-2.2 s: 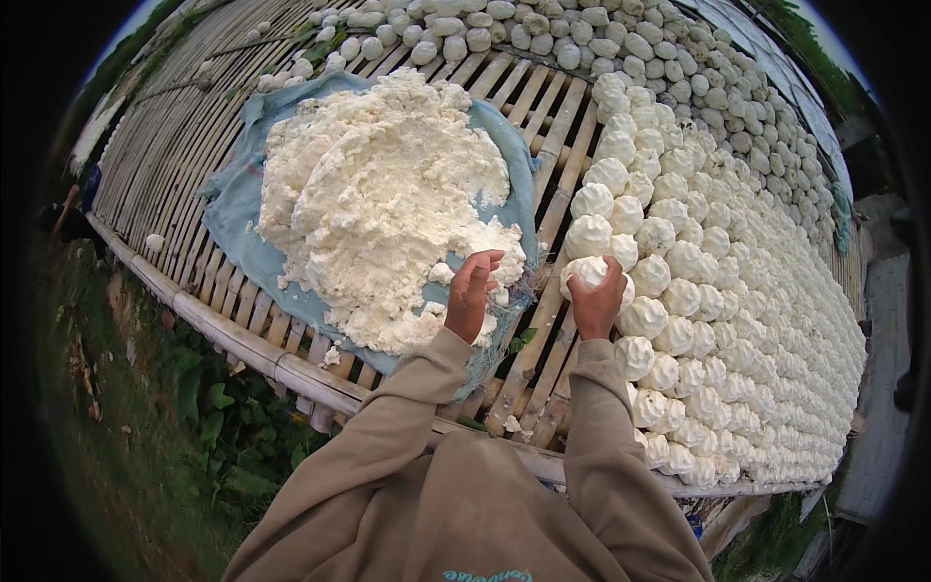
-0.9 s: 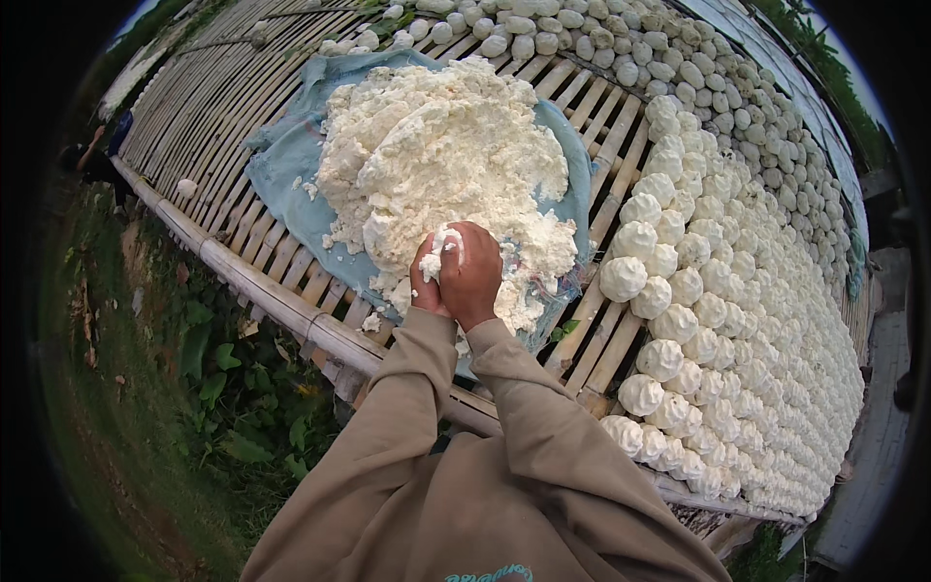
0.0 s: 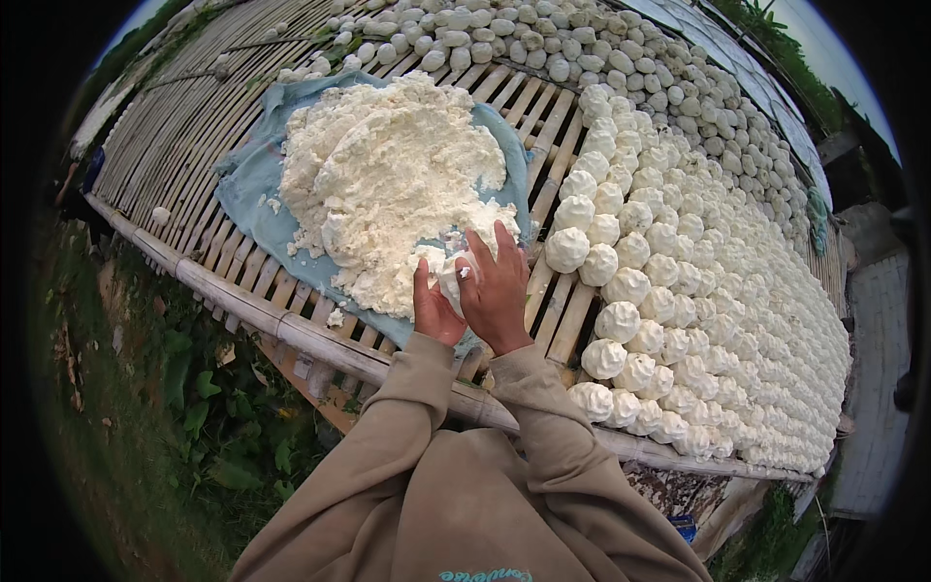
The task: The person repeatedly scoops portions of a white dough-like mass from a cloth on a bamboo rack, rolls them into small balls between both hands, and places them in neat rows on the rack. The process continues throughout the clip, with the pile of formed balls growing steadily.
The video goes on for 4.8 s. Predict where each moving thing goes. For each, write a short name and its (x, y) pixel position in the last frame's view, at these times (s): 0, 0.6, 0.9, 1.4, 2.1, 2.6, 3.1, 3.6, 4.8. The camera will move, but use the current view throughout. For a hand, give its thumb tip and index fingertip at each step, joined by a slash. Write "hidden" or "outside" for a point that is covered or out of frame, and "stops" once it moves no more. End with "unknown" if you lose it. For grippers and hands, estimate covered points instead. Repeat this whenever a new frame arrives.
white dough ball: (452, 281) (524, 328) (566, 328) (589, 296) stops
white dough ball: hidden hidden hidden hidden hidden (376, 274) (374, 217) (392, 244) (562, 293)
left hand: (418, 260)/(460, 250) (500, 296)/(529, 300) (528, 289)/(560, 294) (357, 324)/(386, 311) (349, 231)/(341, 218) (369, 259)/(366, 251) (364, 197)/(380, 198) (371, 228)/(400, 222) (487, 245)/(506, 254)
right hand: (463, 267)/(474, 242) (560, 304)/(575, 285) (544, 334)/(570, 297) (573, 292)/(591, 273) (374, 287)/(374, 229) (378, 292)/(379, 254) (368, 240)/(385, 207) (388, 225)/(394, 208) (549, 293)/(585, 290)

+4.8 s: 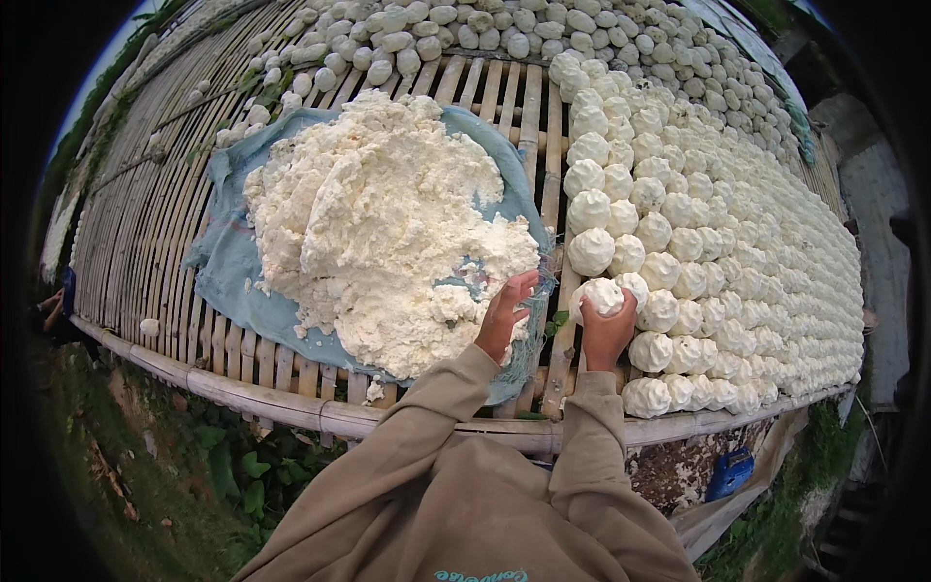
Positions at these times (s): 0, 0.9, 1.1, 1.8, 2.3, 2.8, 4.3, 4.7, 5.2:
white dough ball: hidden (425, 264) (419, 278) (390, 306) (479, 331) (521, 325) (625, 334) stops
blue cloth: (375, 250) (375, 250) (375, 250) (375, 250) (375, 250) (375, 250) (371, 264) (352, 247) (374, 257)
large white dough mound: (381, 226) (381, 226) (381, 226) (381, 226) (381, 226) (381, 226) (381, 226) (361, 200) (369, 218)
left hand: (513, 279)/(529, 273) (428, 254)/(415, 249) (415, 249)/(424, 252) (355, 285)/(388, 269) (448, 306)/(484, 298) (489, 304)/(516, 304) (512, 392)/(510, 385) (338, 303)/(345, 301) (440, 329)/(437, 304)
right hand: (582, 301)/(617, 288) (419, 294)/(426, 249) (416, 306)/(429, 267) (388, 277)/(399, 247) (485, 318)/(497, 298) (518, 326)/(542, 295) (527, 226)/(538, 230) (488, 139)/(482, 156) (510, 238)/(520, 217)

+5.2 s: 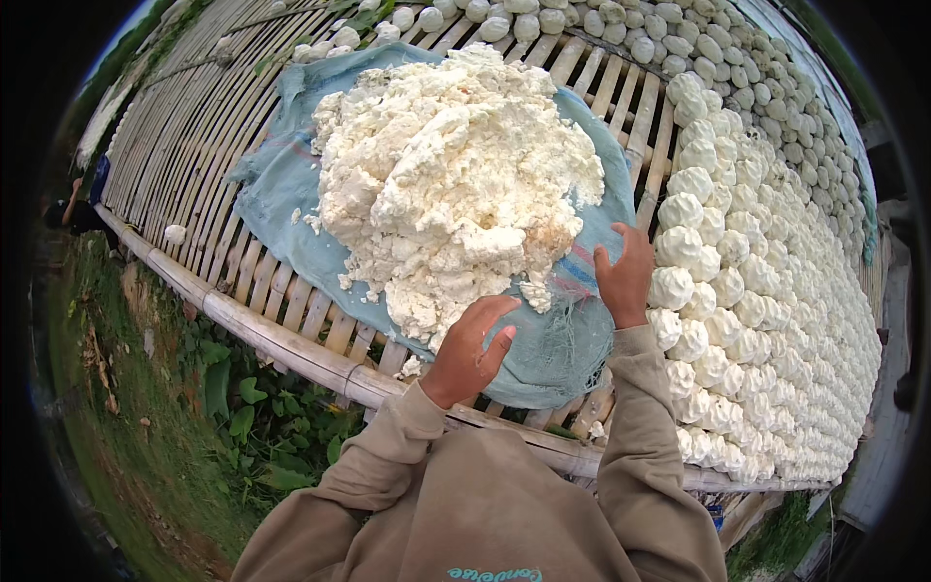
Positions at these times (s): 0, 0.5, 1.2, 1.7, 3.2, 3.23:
white dough ball: hidden (506, 263) (506, 228) (455, 265) (636, 380) (639, 378)
left hand: (514, 331)/(516, 302) (490, 249)/(494, 244) (509, 202)/(517, 204) (420, 241)/(464, 233) (584, 335)/(608, 332) (584, 335)/(606, 330)
right hand: (598, 248)/(614, 231) (491, 277)/(508, 239) (490, 256)/(504, 211) (500, 215)/(514, 195) (612, 379)/(655, 368) (616, 376)/(659, 368)

